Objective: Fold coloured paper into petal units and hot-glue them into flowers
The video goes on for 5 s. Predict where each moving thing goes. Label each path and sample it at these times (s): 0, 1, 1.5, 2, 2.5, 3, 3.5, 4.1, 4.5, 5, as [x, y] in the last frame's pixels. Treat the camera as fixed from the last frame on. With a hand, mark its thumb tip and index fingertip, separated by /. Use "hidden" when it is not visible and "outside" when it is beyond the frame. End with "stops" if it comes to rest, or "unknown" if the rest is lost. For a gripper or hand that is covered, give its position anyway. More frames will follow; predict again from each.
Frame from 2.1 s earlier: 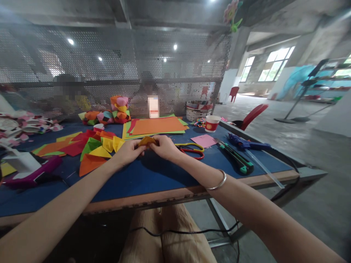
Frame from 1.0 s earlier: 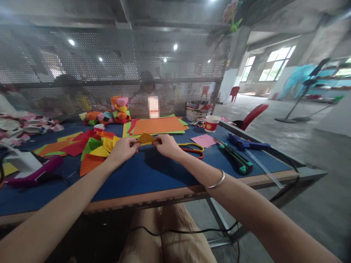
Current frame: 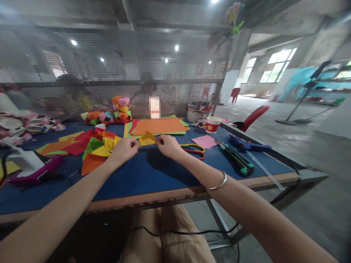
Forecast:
yellow folded paper petal: [148, 139] [151, 143] [146, 146] [149, 148] [147, 149] [146, 147] [147, 150] [144, 145] stops
left hand: [141, 143]/[138, 151] [115, 138]/[114, 142] [141, 142]/[137, 144] [150, 149]/[150, 141] [150, 147]/[149, 144] [151, 145]/[149, 137] [155, 147]/[155, 146] [152, 143]/[150, 142] stops
right hand: [158, 142]/[156, 146] [155, 144]/[153, 141] [152, 146]/[153, 146] [153, 146]/[155, 146] [153, 145]/[154, 146] [149, 144]/[153, 139] [151, 144]/[151, 135] [149, 142]/[151, 138] stops

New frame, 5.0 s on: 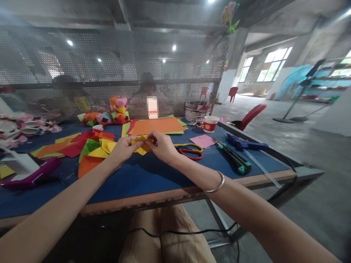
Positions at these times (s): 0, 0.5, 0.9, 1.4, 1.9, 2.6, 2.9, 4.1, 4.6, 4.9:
yellow folded paper petal: [141, 145] [142, 145] [142, 146] [142, 148] [140, 146] [142, 150] [142, 149] [144, 153] stops
left hand: [149, 142]/[147, 142] [148, 140]/[143, 139] [149, 141]/[142, 141] [148, 145]/[142, 143] [148, 144]/[140, 143] [144, 143]/[142, 143] [143, 143]/[143, 144] [143, 145]/[143, 148] stops
right hand: [147, 142]/[147, 141] [148, 143]/[147, 142] [147, 141]/[145, 140] [148, 143]/[144, 145] [149, 145]/[140, 146] [145, 144]/[145, 146] [146, 144]/[145, 146] [149, 146]/[147, 150] stops

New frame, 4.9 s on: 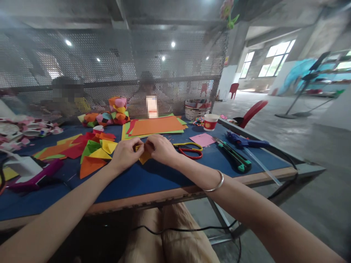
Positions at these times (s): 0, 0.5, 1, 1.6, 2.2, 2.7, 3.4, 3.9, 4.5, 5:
yellow folded paper petal: [144, 153] [143, 143] [143, 151] [141, 149] [142, 150] [143, 151] [143, 151] [145, 152] [146, 154] [146, 151]
left hand: [142, 146]/[142, 149] [135, 141]/[134, 142] unknown

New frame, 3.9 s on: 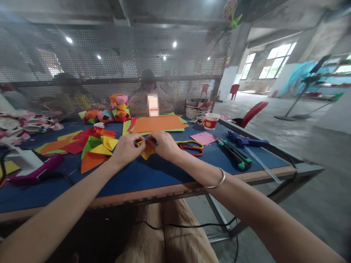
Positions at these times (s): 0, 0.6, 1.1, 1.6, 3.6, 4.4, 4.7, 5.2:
yellow folded paper petal: [146, 149] [147, 150] [148, 147] [146, 138] [143, 143] [144, 145] [146, 147] [145, 149]
left hand: [144, 143]/[145, 145] [143, 144]/[145, 146] [143, 141]/[144, 144] [143, 138]/[140, 139] [149, 140]/[145, 140] unknown
right hand: [149, 141]/[147, 143] [150, 141]/[148, 144] [149, 138]/[146, 141] [154, 136]/[152, 136] [150, 139]/[146, 139] [150, 139]/[146, 141] stops

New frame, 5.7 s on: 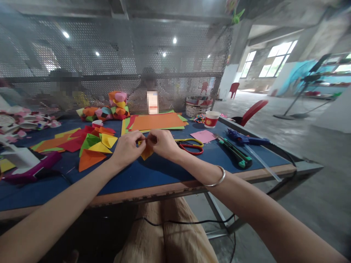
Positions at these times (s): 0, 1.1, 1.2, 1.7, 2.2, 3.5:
yellow folded paper petal: [146, 149] [144, 147] [144, 147] [143, 141] [143, 139] [144, 142]
left hand: [143, 141]/[143, 144] [142, 140]/[144, 141] [141, 140]/[143, 141] [139, 135]/[138, 138] [136, 134]/[135, 136] [150, 139]/[147, 141]
right hand: [149, 141]/[148, 144] [149, 140]/[147, 142] [149, 140]/[147, 143] [149, 130]/[151, 140] [148, 139]/[146, 140] [149, 137]/[148, 140]

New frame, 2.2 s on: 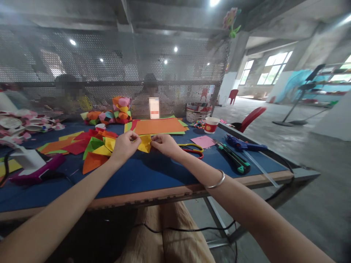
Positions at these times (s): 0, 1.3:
left hand: [139, 138]/[138, 140] [152, 144]/[149, 145]

